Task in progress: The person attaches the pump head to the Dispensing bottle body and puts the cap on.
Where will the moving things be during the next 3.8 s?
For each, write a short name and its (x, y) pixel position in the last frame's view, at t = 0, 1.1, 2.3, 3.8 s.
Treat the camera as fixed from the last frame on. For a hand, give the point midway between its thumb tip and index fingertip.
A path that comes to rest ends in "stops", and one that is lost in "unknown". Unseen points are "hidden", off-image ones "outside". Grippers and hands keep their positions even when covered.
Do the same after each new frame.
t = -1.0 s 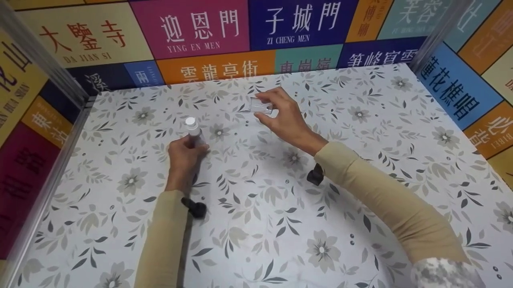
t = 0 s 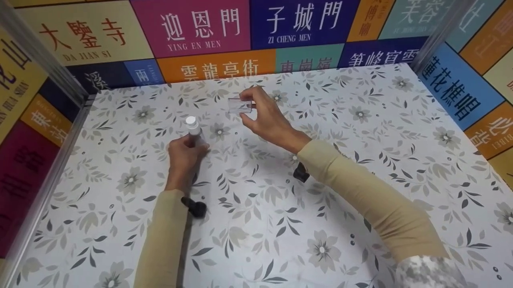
clear plastic cap: (240, 106) (215, 114) (196, 115) (192, 128)
right hand: (245, 103) (224, 110) (201, 106) (196, 120)

